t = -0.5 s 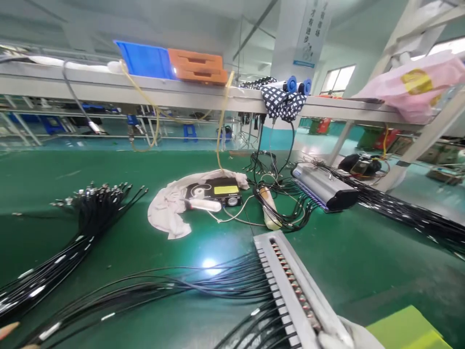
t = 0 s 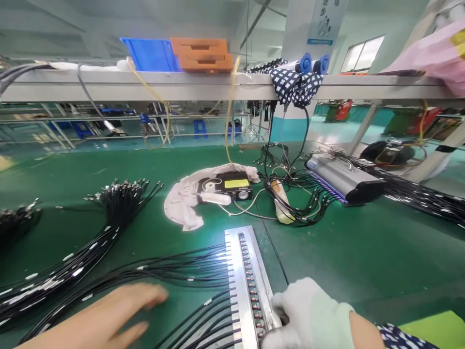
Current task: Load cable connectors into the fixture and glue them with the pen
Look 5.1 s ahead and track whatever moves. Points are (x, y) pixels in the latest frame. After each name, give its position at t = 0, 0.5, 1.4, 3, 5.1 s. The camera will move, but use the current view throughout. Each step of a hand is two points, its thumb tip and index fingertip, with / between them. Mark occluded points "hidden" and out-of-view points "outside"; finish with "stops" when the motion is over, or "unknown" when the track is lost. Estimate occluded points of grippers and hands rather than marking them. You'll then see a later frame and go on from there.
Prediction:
slotted metal fixture: (248, 286) (257, 279) (253, 253) (257, 277) (257, 288)
bunch of black cables: (160, 271) (160, 271) (160, 271) (182, 261) (180, 252)
right hand: outside/(270, 328) (274, 305)/(278, 303) (239, 190)/(240, 187) (258, 234)/(253, 221) (254, 234)/(253, 227)

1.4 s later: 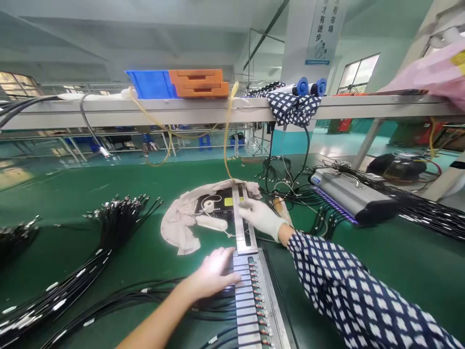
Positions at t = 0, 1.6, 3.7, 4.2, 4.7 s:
slotted metal fixture: (253, 286) (257, 317) (257, 333) stops
bunch of black cables: (145, 293) (171, 296) (168, 288) stops
bunch of black cables: (220, 340) (220, 340) hidden hidden (164, 346)
left hand: (236, 277)/(232, 262) (172, 299)/(147, 314) unknown
right hand: (238, 211)/(239, 206) (258, 261)/(253, 246) (254, 262)/(253, 253) stops

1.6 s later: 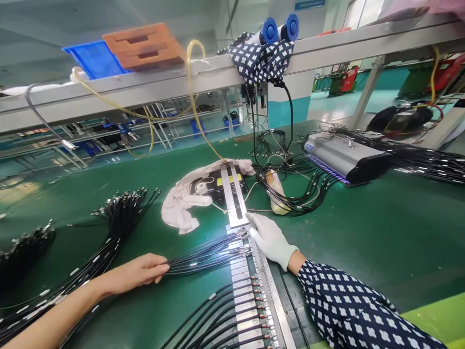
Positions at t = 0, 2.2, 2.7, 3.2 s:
slotted metal fixture: (251, 271) (251, 283) stops
bunch of black cables: (171, 265) (162, 258) stops
bunch of black cables: (211, 318) hidden hidden (167, 300)

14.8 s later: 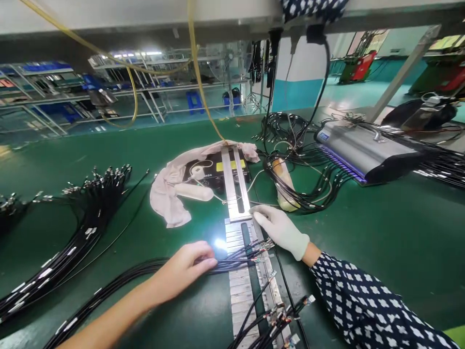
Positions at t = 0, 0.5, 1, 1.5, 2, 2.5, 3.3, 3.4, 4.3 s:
slotted metal fixture: (249, 267) (251, 275) stops
bunch of black cables: (189, 266) (197, 282) (201, 276) (204, 274) (199, 278) (198, 279) (207, 274) (207, 274) (210, 271)
left hand: (218, 258)/(210, 269) (214, 260)/(218, 252) (217, 251)/(232, 251) (221, 246)/(232, 247) (216, 267)/(229, 257) (223, 263)/(230, 262) (216, 256)/(235, 252) (217, 257)/(234, 251) (231, 253)/(245, 244)
right hand: (256, 212)/(249, 213) (265, 233)/(255, 225) (269, 230)/(261, 222) (268, 231)/(260, 226) (268, 234)/(258, 231) (272, 243)/(264, 238) stops

